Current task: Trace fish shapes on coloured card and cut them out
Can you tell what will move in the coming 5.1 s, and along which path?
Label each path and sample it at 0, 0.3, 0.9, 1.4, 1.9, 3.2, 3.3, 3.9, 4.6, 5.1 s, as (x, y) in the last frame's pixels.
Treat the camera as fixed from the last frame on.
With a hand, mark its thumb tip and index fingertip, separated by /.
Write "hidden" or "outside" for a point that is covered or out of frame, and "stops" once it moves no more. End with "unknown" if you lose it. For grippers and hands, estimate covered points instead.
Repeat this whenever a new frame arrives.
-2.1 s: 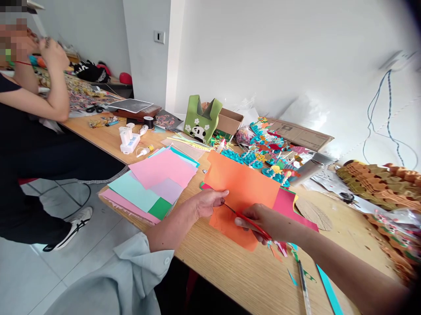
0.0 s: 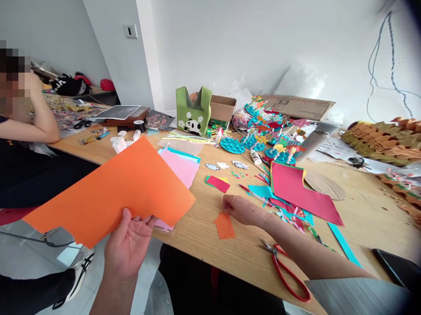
large orange card sheet: (118, 191) (114, 193) (116, 193) (118, 195) (121, 194) (177, 194) (190, 201) (246, 245) (230, 239) (219, 244)
small orange card piece: (224, 226) (224, 226) (224, 228) (226, 229) (225, 229) hidden hidden (222, 187) stops
left hand: (130, 205)/(131, 208) (125, 209)/(126, 210) (126, 209)/(127, 207) (126, 210)/(125, 208) (128, 208)/(128, 206) (174, 210)/(175, 209) (189, 214)/(190, 211) (187, 232)/(195, 225) (179, 249)/(168, 236) (211, 196)/(216, 183)
right hand: (228, 211)/(225, 211) (227, 217)/(228, 212) (227, 218)/(228, 218) (229, 210)/(227, 210) (226, 216)/(226, 216) (225, 208)/(217, 209) (230, 220)/(225, 221) (276, 267)/(284, 278) (267, 244)/(260, 242) (257, 224)/(247, 220)

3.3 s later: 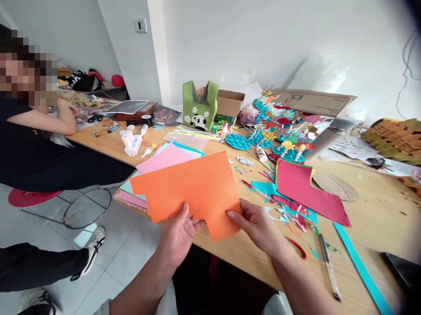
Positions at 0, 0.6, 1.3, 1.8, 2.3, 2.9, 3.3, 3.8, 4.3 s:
large orange card sheet: (191, 191) (244, 236) (229, 230) (219, 234) (217, 231) (220, 222) (222, 216) stops
red-handled scissors: (294, 249) (294, 249) (294, 249) (294, 249) (294, 249) (294, 249) (294, 249) (294, 249) (294, 268)
left hand: (189, 202)/(190, 200) (187, 218)/(195, 213) (179, 234)/(170, 223) (213, 188)/(218, 176) (223, 183)/(226, 173) (232, 206)/(237, 196) (230, 237)/(233, 223) (225, 237)/(231, 223) (225, 238)/(231, 224)
right hand: (229, 211)/(225, 212) (272, 259)/(281, 270) (266, 237)/(259, 235) (257, 218)/(248, 214) (252, 218)/(241, 209) (250, 207)/(244, 202) (250, 206)/(245, 207) (282, 252)/(280, 246) (322, 273)/(293, 260)

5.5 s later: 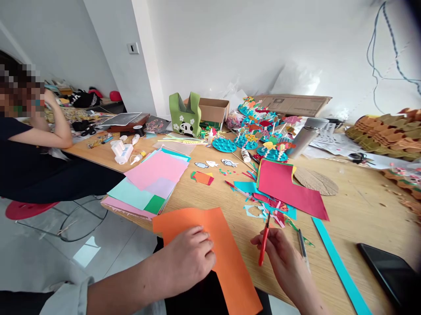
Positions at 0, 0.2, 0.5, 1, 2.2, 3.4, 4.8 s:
large orange card sheet: (206, 215) (207, 214) (233, 202) (228, 214) (245, 223) (235, 208) (218, 209)
red-handled scissors: (264, 238) (269, 242) (278, 231) (263, 218) hidden (272, 158) (221, 163)
right hand: (261, 235)/(259, 239) (258, 235)/(258, 243) (253, 228)/(252, 225) (243, 211)/(253, 213) unknown

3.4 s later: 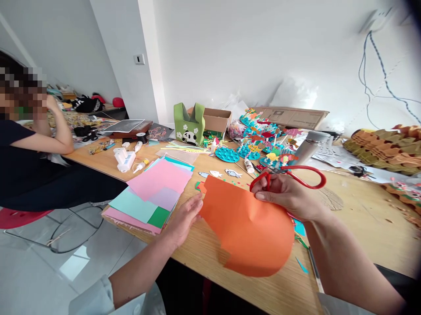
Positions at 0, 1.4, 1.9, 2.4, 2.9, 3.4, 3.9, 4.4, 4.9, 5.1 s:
large orange card sheet: (247, 226) (224, 224) stops
red-handled scissors: (286, 176) (225, 173) (233, 191) (246, 219) (271, 272) (264, 271) (263, 184) (250, 153) (218, 164) (225, 174)
white paper fish template: (215, 174) (215, 174) (218, 192) (222, 218) (228, 261) (228, 262) (231, 182) (230, 160) (206, 175) (205, 175)
left hand: (201, 203)/(204, 194) (198, 207)/(198, 194) (201, 207)/(204, 197) (211, 219)/(213, 211) (215, 281)/(220, 275) (213, 280)/(219, 275) (218, 283)/(218, 273) unknown
right hand: (256, 195)/(263, 192) (221, 172)/(224, 168) unknown

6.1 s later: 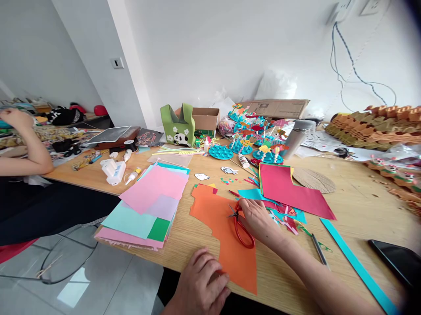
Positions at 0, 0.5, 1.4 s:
red-handled scissors: (241, 226) (236, 215) (254, 233)
right hand: (244, 214)/(241, 214) (239, 212)/(238, 205) (245, 217)/(246, 217)

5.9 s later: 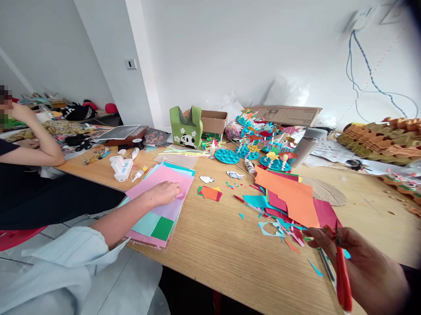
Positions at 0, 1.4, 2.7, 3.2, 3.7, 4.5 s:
red-handled scissors: hidden (319, 232) (315, 250) (304, 232) (298, 231) (287, 197)
pink card sheet: (160, 186) (254, 252) (244, 256) (239, 245) stops
left hand: (171, 194)/(176, 197) (238, 298)/(249, 288) (230, 300)/(238, 296) (224, 284)/(233, 280) (230, 294)/(236, 283) (237, 287)/(232, 279)

